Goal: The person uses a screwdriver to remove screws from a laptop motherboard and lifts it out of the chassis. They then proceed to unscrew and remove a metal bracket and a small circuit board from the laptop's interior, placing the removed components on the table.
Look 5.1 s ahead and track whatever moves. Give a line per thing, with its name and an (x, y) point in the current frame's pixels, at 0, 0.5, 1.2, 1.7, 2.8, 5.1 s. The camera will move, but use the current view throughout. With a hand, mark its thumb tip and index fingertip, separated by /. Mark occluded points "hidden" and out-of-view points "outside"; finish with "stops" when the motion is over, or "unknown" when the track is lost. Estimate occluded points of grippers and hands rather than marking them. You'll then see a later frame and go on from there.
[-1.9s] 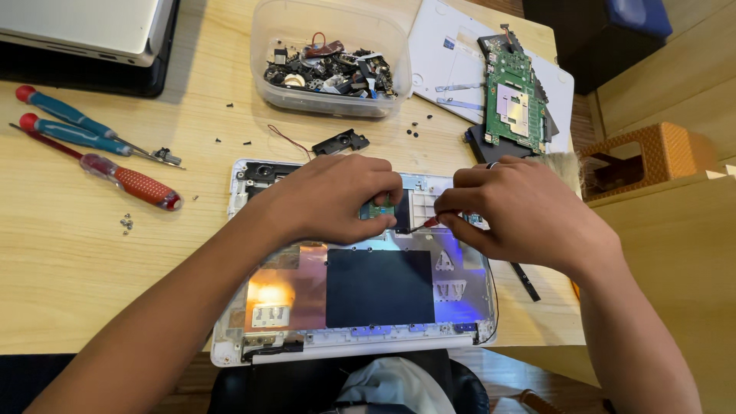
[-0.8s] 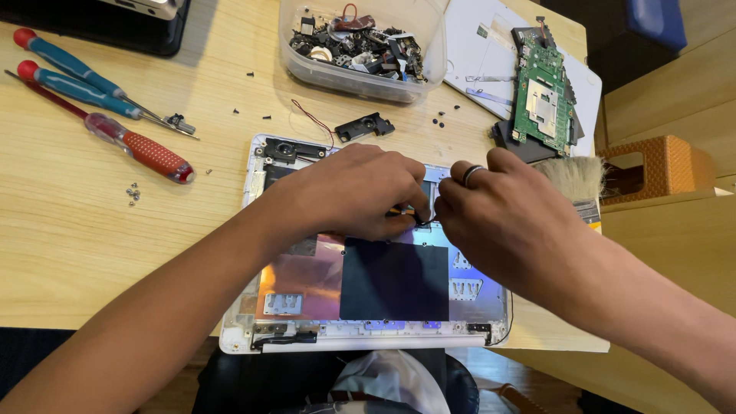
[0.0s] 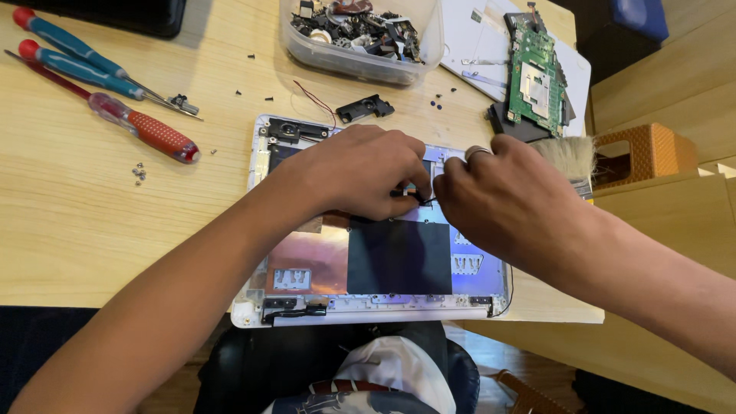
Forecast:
small red precision screwdriver: (435, 199) hidden hidden (439, 200) (502, 156) (455, 198)
left hand: (412, 203)/(426, 202) (413, 202)/(424, 201) (415, 205)/(422, 199) (413, 204)/(427, 205) (403, 122)/(383, 129) (506, 367)/(455, 273)
right hand: (460, 184)/(474, 196) (461, 189)/(454, 194) (462, 177)/(440, 175) (466, 176)/(475, 199) (504, 161)/(520, 161) (460, 198)/(460, 191)

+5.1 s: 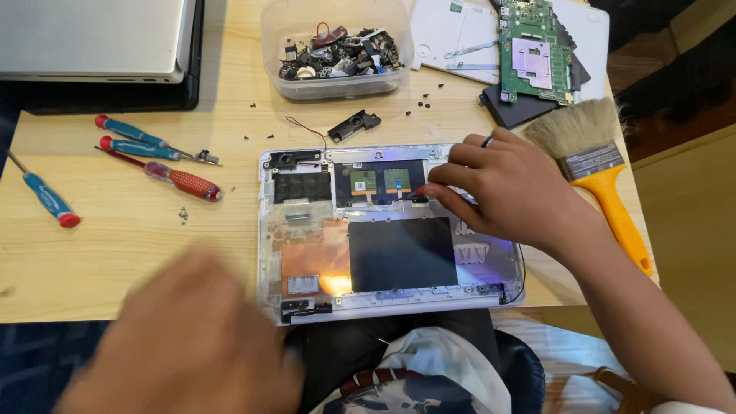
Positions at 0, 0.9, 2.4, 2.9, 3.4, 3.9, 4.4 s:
small red precision screwdriver: (427, 190) (385, 194) hidden hidden hidden hidden hidden
left hand: (341, 331)/(332, 260) (374, 158)/(368, 158) (372, 145)/(361, 141) (376, 147)/(363, 142) (374, 152)/(362, 143) (371, 205)/(378, 136) (369, 192)/(378, 168)
right hand: (428, 189)/(434, 183) (405, 175)/(414, 184) (394, 174)/(411, 193) (401, 175)/(418, 200) (402, 173)/(415, 199) (392, 178)/(392, 193) (408, 171)/(415, 189)

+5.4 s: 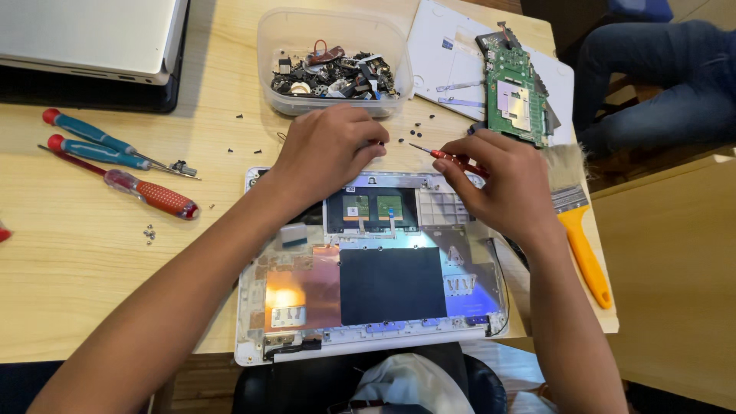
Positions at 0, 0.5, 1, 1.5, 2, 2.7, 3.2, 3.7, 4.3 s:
small red precision screwdriver: (443, 156) (437, 165) (397, 217) (359, 217) hidden hidden hidden hidden hidden
left hand: (381, 149)/(379, 143) (381, 149)/(390, 136) (345, 222)/(365, 163) (336, 229)/(362, 171) (329, 223)/(348, 181) (331, 228)/(351, 181) (337, 223)/(355, 179) (329, 209)/(353, 182) (330, 229)/(346, 182)
right hand: (438, 163)/(442, 157) (436, 170)/(439, 165) (399, 217)/(403, 214) (359, 218)/(387, 210) (351, 198)/(353, 217) (356, 208)/(371, 227) (341, 222)/(351, 228) (338, 207)/(334, 218) (357, 189)/(344, 208)

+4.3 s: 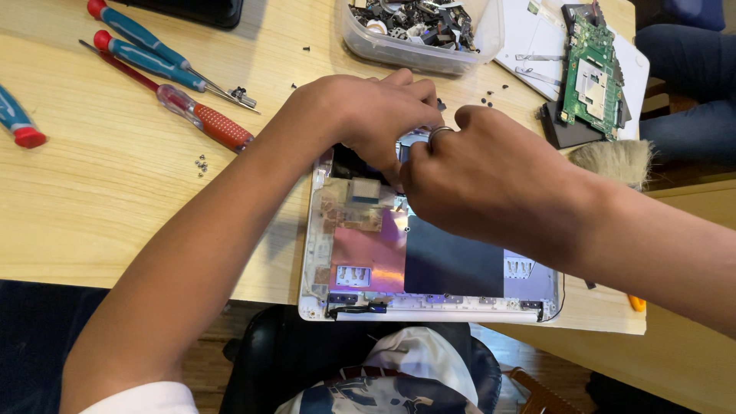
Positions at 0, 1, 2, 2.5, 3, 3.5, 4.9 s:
small red precision screwdriver: hidden (467, 163) (581, 147) (596, 146) (576, 150) (566, 160) (532, 204)
left hand: (396, 191)/(416, 143) (419, 142)/(450, 122) (466, 109)/(464, 108) (454, 88)/(478, 93) unknown
right hand: (451, 151)/(430, 170) (463, 161)/(511, 160) (569, 146)/(581, 149) (589, 145)/(601, 151) (566, 146)/(579, 156) (558, 158)/(560, 161) (530, 205)/(548, 217)

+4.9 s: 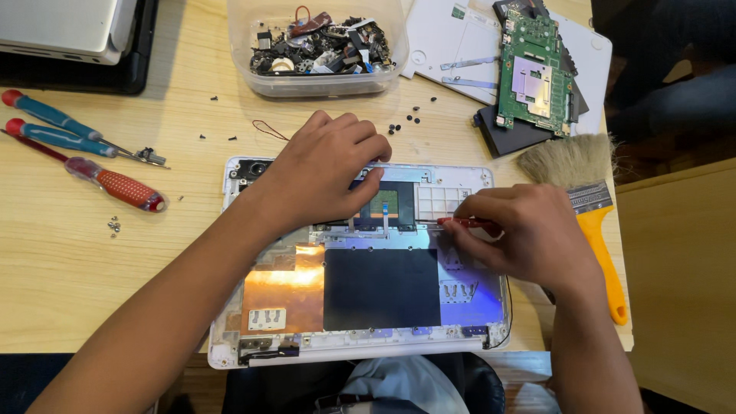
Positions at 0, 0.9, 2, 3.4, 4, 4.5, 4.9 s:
left hand: (380, 172)/(378, 163) (372, 200)/(374, 167) (374, 217)/(378, 217) (378, 200)/(361, 196) (356, 189)/(364, 202) (361, 204)/(377, 214) (349, 200)/(372, 219)
right hand: (447, 224)/(471, 234) (442, 220)/(452, 226) (434, 219)/(456, 233) stops

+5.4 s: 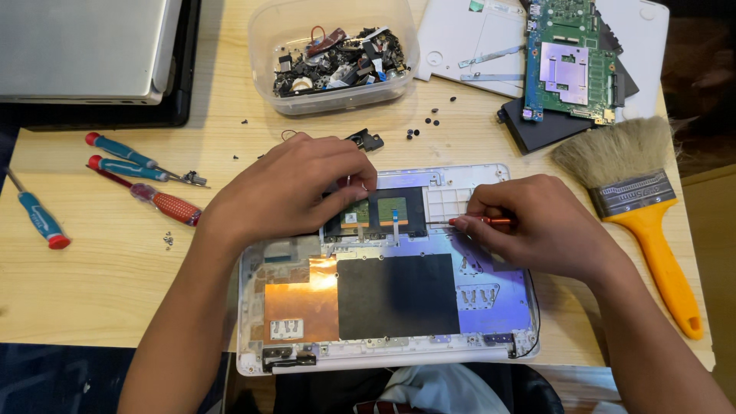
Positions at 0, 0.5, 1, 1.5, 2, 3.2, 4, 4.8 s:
small red precision screwdriver: (465, 222) (464, 222) (463, 220) (479, 207) (399, 228) (387, 246) stops
left hand: (361, 188)/(365, 191) (377, 212)/(380, 220) (352, 231)/(360, 232) (354, 231)/(359, 218) (354, 233)/(356, 214) (351, 232)/(355, 213) (352, 234)/(357, 213) (344, 227)/(346, 206)
right hand: (457, 224)/(479, 236) (455, 225)/(481, 239) (457, 223)/(478, 238) (472, 215)/(485, 220) (396, 232)/(421, 235) (389, 246)/(428, 263) (391, 261)/(413, 270) (386, 263)/(403, 266)

